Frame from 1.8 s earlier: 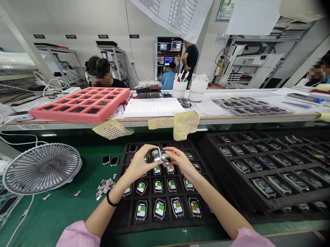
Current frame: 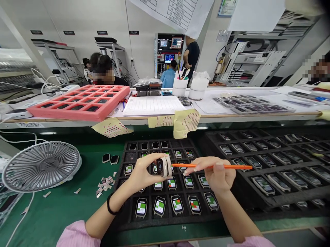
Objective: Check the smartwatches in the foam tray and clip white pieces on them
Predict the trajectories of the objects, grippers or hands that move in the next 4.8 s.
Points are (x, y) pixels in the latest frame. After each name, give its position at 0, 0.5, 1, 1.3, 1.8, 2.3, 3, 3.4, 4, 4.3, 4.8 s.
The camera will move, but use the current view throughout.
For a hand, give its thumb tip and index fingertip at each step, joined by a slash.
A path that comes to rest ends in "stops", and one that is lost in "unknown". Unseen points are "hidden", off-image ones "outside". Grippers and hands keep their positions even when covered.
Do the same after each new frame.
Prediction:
orange stick tool: (211, 166) (210, 169) (206, 169) (205, 169) (186, 152) (177, 156) (178, 157) (179, 156) (184, 154) (192, 148) (189, 138)
square smartwatch body: (161, 167) (162, 167) (162, 166) (162, 165) (160, 161) (161, 159) (161, 161) (163, 160) (150, 152) (145, 150) (130, 156)
square smartwatch body: (169, 166) (169, 166) (169, 165) (169, 165) (166, 159) (167, 156) (168, 157) (169, 156) (171, 156) (181, 148) (187, 142)
left hand: (170, 178)/(168, 157) (170, 177)/(168, 158) (170, 175)/(168, 156) (170, 175)/(168, 156) (164, 166)/(165, 153) (165, 164)/(168, 154) (163, 164)/(163, 158) (163, 164)/(166, 159) (153, 156)/(150, 143) (148, 155)/(147, 143) (131, 159)/(134, 154)
right hand: (216, 162)/(193, 172) (207, 166)/(188, 172) (200, 165)/(184, 172) (197, 164)/(181, 170) (180, 153)/(180, 159) (165, 161)/(178, 160) (165, 161)/(177, 161) (165, 162)/(178, 160) (175, 154)/(183, 160) (181, 149)/(189, 153) (183, 138)/(184, 137)

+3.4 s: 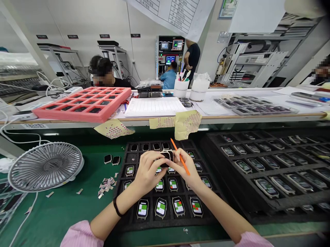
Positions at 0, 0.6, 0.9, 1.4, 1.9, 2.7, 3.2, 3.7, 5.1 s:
orange stick tool: (180, 156) (185, 155) (193, 149) (190, 139) (177, 150) (159, 147) (167, 148) (172, 150) (189, 154)
square smartwatch body: (164, 161) (151, 153) (146, 151) (131, 157) hidden hidden hidden hidden (127, 160)
square smartwatch body: (170, 156) (173, 157) (182, 149) (188, 143) stops
square smartwatch body: hidden (145, 157) (145, 157) (145, 157) (145, 157) (145, 155) (148, 152) (152, 154) (88, 199)
square smartwatch body: hidden hidden (157, 156) (157, 156) (157, 156) (154, 155) (160, 152) (164, 155) (182, 161)
left hand: (164, 165)/(168, 159) (154, 157)/(152, 144) (149, 156)/(148, 144) (132, 160)/(135, 154) (141, 156)/(143, 152) (149, 160)/(148, 151) (149, 149)/(151, 146) (154, 152)/(156, 148) (90, 213)/(103, 170)
right hand: (166, 163)/(180, 161) (176, 155)/(184, 161) (182, 150)/(190, 154) (184, 139)/(186, 138) (173, 148)/(175, 152) (155, 151)/(152, 152) (159, 154)/(158, 147) (165, 150)/(162, 150) (185, 172)/(179, 151)

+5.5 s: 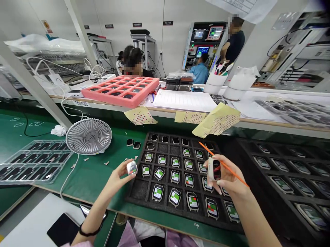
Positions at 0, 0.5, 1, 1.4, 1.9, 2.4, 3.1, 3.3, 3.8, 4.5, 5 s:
orange stick tool: (224, 164) (197, 153) (198, 142) (199, 139) (197, 140) (195, 140) (195, 142) stops
square smartwatch body: (132, 167) (136, 173) (136, 145) (171, 138) (171, 139) (171, 140) (169, 144) (170, 142) stops
square smartwatch body: (214, 170) (188, 154) (189, 141) (189, 140) (187, 142) (185, 143) (188, 148) (188, 147) stops
left hand: (137, 173)/(135, 160) (142, 177)/(137, 165) (143, 151)/(138, 139) (175, 143)/(174, 131) (175, 141)/(174, 133) (173, 139)/(174, 134) (173, 137)/(173, 140) (174, 139)/(174, 138) (174, 141)/(175, 135) (172, 138)/(174, 139) (174, 142)/(174, 136)
right hand: (218, 181)/(213, 157) (187, 160)/(187, 147) (188, 145)/(188, 136) (189, 143)/(187, 134) (188, 142)/(186, 136) (186, 144)/(184, 137) (186, 141)/(185, 142) (186, 142)/(185, 142) (183, 145)/(183, 141) (185, 143)/(182, 141) (186, 142)/(183, 140)

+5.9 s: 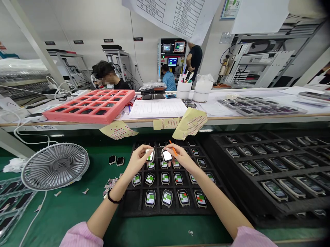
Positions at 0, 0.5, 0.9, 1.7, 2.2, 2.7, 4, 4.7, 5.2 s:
orange stick tool: (174, 149) (172, 149) (174, 148) (173, 148) (173, 148) (173, 148) (170, 157) (170, 156) (193, 152)
square smartwatch body: (150, 155) (153, 152) (153, 154) (153, 154) (153, 151) (153, 151) (158, 161) (159, 164) (157, 160)
square smartwatch body: (167, 155) (164, 155) (168, 155) (167, 154) (166, 153) (167, 153) (164, 160) (165, 161) (163, 158)
left hand: (153, 150)/(153, 151) (156, 156)/(155, 148) (153, 151)/(156, 148) (155, 153)/(155, 148) (156, 155)/(155, 146) (155, 153)/(154, 145) (160, 164)/(163, 152) (162, 167)/(167, 155) (160, 164)/(161, 150)
right hand: (166, 149)/(163, 151) (164, 159)/(162, 150) (166, 149)/(165, 150) (165, 152)/(164, 150) (163, 157)/(164, 149) (166, 151)/(164, 148) (162, 160)/(157, 153) (161, 168)/(158, 156) (194, 145)/(179, 152)

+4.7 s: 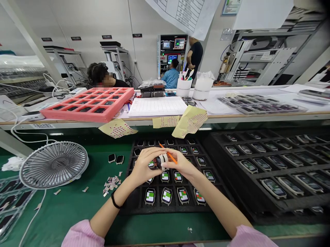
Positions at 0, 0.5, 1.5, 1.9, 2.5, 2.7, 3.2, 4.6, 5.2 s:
orange stick tool: (169, 154) (193, 150) (193, 163) (194, 155) (178, 152) (178, 151) (182, 150) (184, 142) hidden
square smartwatch body: (159, 162) (157, 158) (158, 161) (157, 159) (160, 158) (159, 159) (156, 156) (150, 151) (150, 151)
square smartwatch body: (164, 160) (162, 156) (164, 159) (163, 157) (166, 155) (167, 156) (167, 155) (180, 140) hidden
left hand: (161, 165)/(166, 153) (160, 162)/(161, 148) (160, 164)/(162, 151) (159, 163)/(161, 150) (164, 165)/(162, 149) (163, 164)/(162, 151) (161, 161)/(157, 148) (175, 148)/(173, 143) (172, 143)/(173, 143)
right hand: (161, 166)/(158, 154) (194, 144)/(178, 150) (188, 158)/(175, 168) (183, 153)/(181, 159) (165, 157)/(176, 154) (168, 152)/(177, 154) (170, 149)/(181, 152) (179, 143)/(180, 141) (182, 142)/(181, 144)

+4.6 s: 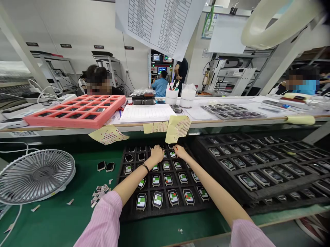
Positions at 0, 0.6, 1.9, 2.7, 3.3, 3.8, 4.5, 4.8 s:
square smartwatch body: (161, 154) (161, 151) (149, 158) stops
square smartwatch body: (173, 154) (171, 152) (159, 150) stops
left hand: (166, 153)/(164, 148) (162, 148)/(164, 148) (150, 153)/(153, 151) (151, 155)/(153, 151) (149, 154)/(152, 151) (151, 157)/(152, 150) (150, 154)/(152, 150) (148, 151)/(151, 152)
right hand: (170, 148)/(170, 146) (172, 147)/(171, 149) (161, 150)/(159, 146) (161, 148)/(159, 147) (163, 149)/(160, 146) (159, 154)/(158, 147) (160, 150)/(159, 148) (161, 148)/(158, 148)

